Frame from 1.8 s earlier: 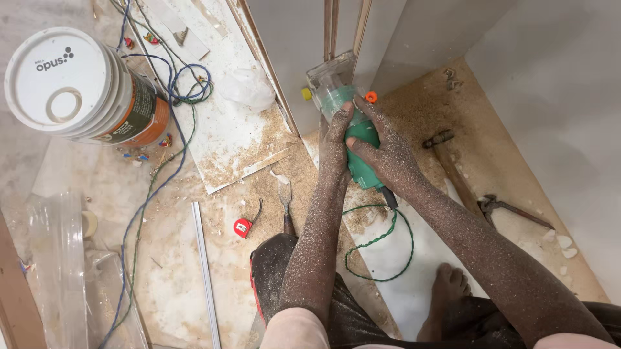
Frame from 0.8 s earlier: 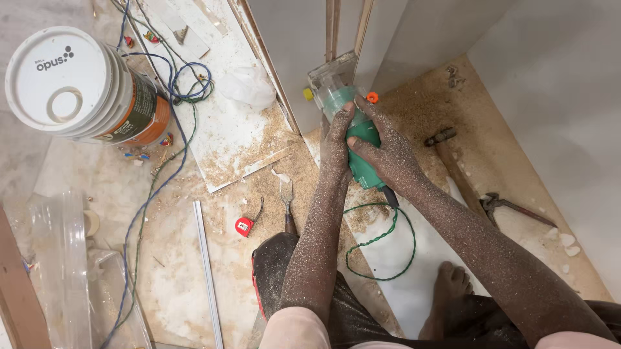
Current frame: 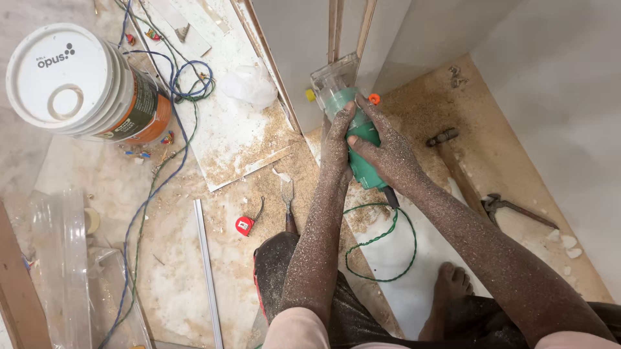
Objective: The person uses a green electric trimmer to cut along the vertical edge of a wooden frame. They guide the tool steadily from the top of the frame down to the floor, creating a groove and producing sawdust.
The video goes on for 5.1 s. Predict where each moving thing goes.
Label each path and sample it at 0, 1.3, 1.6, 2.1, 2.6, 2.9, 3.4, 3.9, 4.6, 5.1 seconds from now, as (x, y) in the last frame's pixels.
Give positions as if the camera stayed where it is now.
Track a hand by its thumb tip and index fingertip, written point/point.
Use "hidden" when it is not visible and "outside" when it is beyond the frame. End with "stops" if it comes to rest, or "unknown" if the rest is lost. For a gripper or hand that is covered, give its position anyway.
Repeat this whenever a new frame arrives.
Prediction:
right hand: (347, 140)/(361, 97) (346, 145)/(356, 103) (346, 147)/(355, 104) (345, 148)/(357, 107) (346, 149)/(357, 107) (344, 148)/(354, 108) stops

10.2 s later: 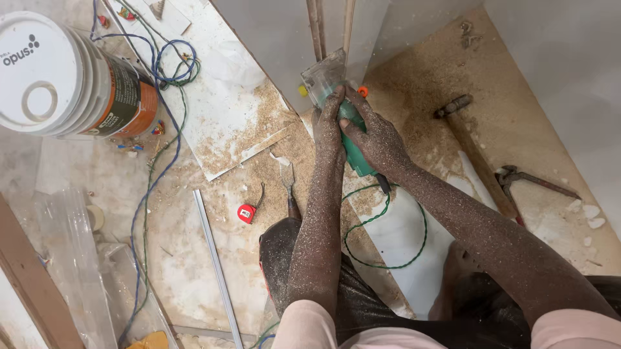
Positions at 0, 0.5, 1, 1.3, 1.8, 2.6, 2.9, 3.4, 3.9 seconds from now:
left hand: (338, 91)/(344, 90) (338, 91)/(343, 90) (338, 93)/(345, 90) (337, 92)/(339, 93) (335, 90)/(335, 88) (335, 91)/(333, 90) (335, 92)/(331, 89) (334, 93)/(335, 92) (334, 94)/(336, 92)

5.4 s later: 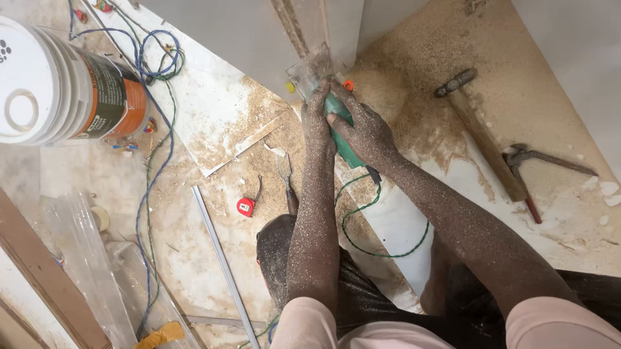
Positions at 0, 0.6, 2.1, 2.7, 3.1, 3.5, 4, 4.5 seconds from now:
left hand: (324, 86)/(327, 84) (323, 88)/(325, 87) (324, 88)/(325, 85) (325, 89)/(326, 85) (325, 90)/(325, 89) (323, 94)/(327, 90) (323, 92)/(320, 91) (322, 94)/(310, 99)

